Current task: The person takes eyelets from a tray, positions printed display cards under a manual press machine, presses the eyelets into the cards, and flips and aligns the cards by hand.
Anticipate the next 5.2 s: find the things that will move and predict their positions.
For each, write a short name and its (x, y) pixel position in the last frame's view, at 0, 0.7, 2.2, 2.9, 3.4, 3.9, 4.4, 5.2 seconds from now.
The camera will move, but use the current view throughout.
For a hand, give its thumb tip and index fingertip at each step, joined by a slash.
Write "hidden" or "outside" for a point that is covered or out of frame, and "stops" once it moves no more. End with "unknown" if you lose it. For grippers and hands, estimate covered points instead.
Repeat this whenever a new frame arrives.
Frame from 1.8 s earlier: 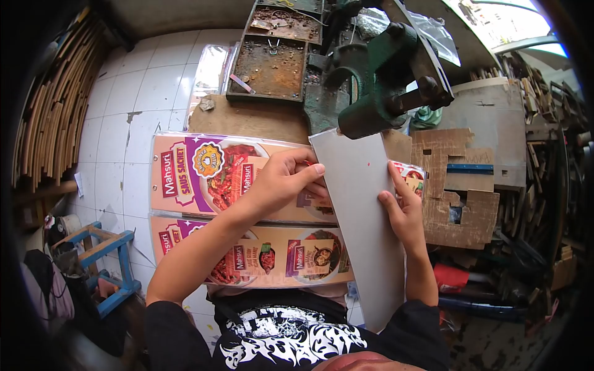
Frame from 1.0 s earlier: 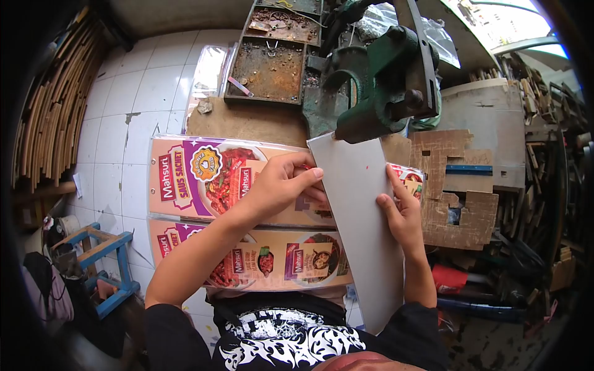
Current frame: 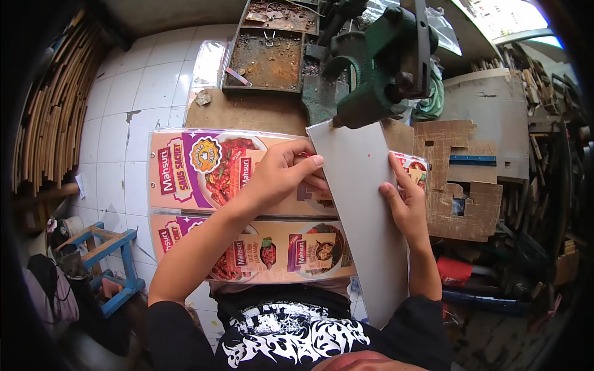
printed sauce display card with grey back: (368, 208) (400, 241) (419, 249) (337, 250) (298, 187) (299, 176) stops
left hand: (320, 158)/(326, 163) (310, 184)/(329, 170) unknown
right hand: (381, 186)/(391, 156) (437, 244)/(446, 217) (438, 260)/(421, 260) (358, 345)/(347, 358) (398, 231)/(415, 217) (414, 198)/(429, 178) (398, 171)/(395, 159) (380, 101)/(381, 98)

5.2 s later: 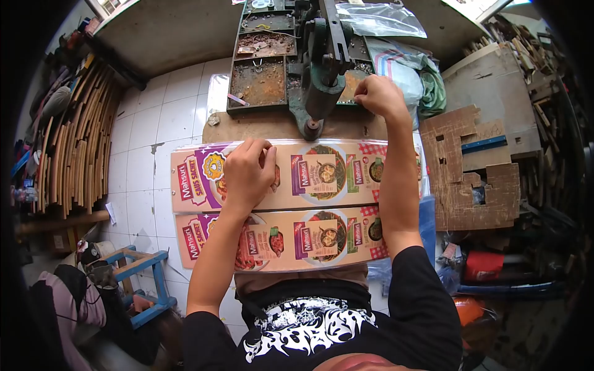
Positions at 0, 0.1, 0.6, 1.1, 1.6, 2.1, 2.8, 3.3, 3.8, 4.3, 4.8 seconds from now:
small metal eyelet: hidden hidden (359, 92) (360, 78) (321, 122) (320, 121) (312, 123) stops
left hand: (273, 150)/(269, 152) (273, 149)/(269, 150) (271, 149)/(268, 150) (270, 150)/(267, 150) (268, 151)/(265, 150) (267, 152)/(263, 152) (266, 153)/(263, 155) (246, 181)/(244, 162) (179, 244)/(173, 236) (176, 243)/(170, 235) (175, 250)/(170, 239)
right hand: (359, 98)/(361, 96) (359, 99)/(360, 97) (361, 95)/(360, 93) (363, 81)/(356, 81) (326, 125)/(323, 121) (323, 125)/(322, 122) (336, 128)/(332, 116) (420, 207)/(427, 196) (419, 227)/(423, 220) (421, 227)/(422, 222) (429, 227)/(428, 224)

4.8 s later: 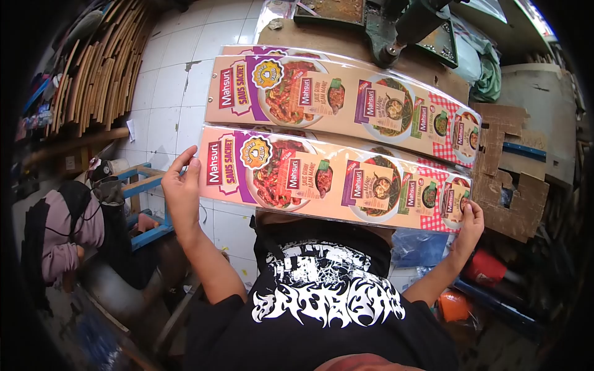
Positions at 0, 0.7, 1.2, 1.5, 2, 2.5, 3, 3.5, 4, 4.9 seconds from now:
printed sauce display card with grey back: (342, 183) (355, 181) (364, 180) (360, 185) (407, 190) (414, 149) (411, 133) (413, 128) stops
left hand: (196, 158)/(193, 147) (195, 156)/(196, 136) (171, 140)/(215, 106) (220, 130)/(215, 106) (356, 139)/(356, 107) (372, 78)/(377, 82) (360, 75)/(369, 74) (360, 74)/(370, 77) stops
right hand: (469, 205)/(468, 201) (485, 210)/(490, 199) (506, 254)/(495, 251) (505, 266)/(492, 264) (442, 224)/(449, 197) (442, 174)/(449, 153) (446, 163)/(452, 141) (447, 156)/(452, 137) stops

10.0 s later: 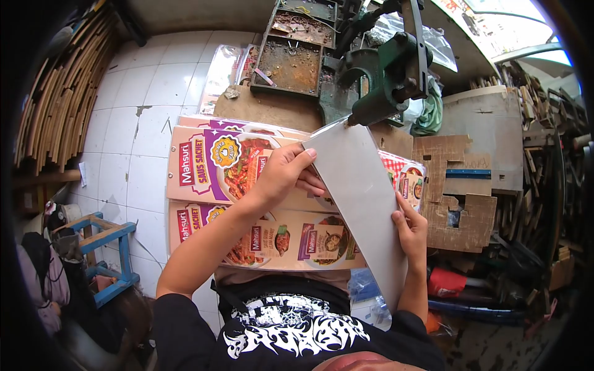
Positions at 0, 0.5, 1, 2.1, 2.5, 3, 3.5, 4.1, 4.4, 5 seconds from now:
printed sauce display card with grey back: (366, 203) (366, 203) (365, 203) (366, 203) (365, 202) (365, 217) (364, 228) (366, 223) (362, 224) (362, 226)
left hand: (313, 151)/(319, 160) (313, 151)/(320, 161) (313, 151)/(319, 160) (313, 151)/(319, 163) (314, 152)/(321, 162) (315, 160)/(323, 163) (322, 184)/(326, 180) (320, 183)/(323, 182) (319, 183)/(325, 177) (317, 182)/(326, 172)
right hand: (395, 212)/(397, 195) (394, 213)/(398, 195) (394, 213)/(397, 194) (394, 213)/(397, 194) (394, 211)/(397, 194) (390, 226)/(396, 205) (397, 198)/(397, 191) (394, 111)/(396, 111) (395, 108)/(397, 108) (391, 106)/(382, 105)

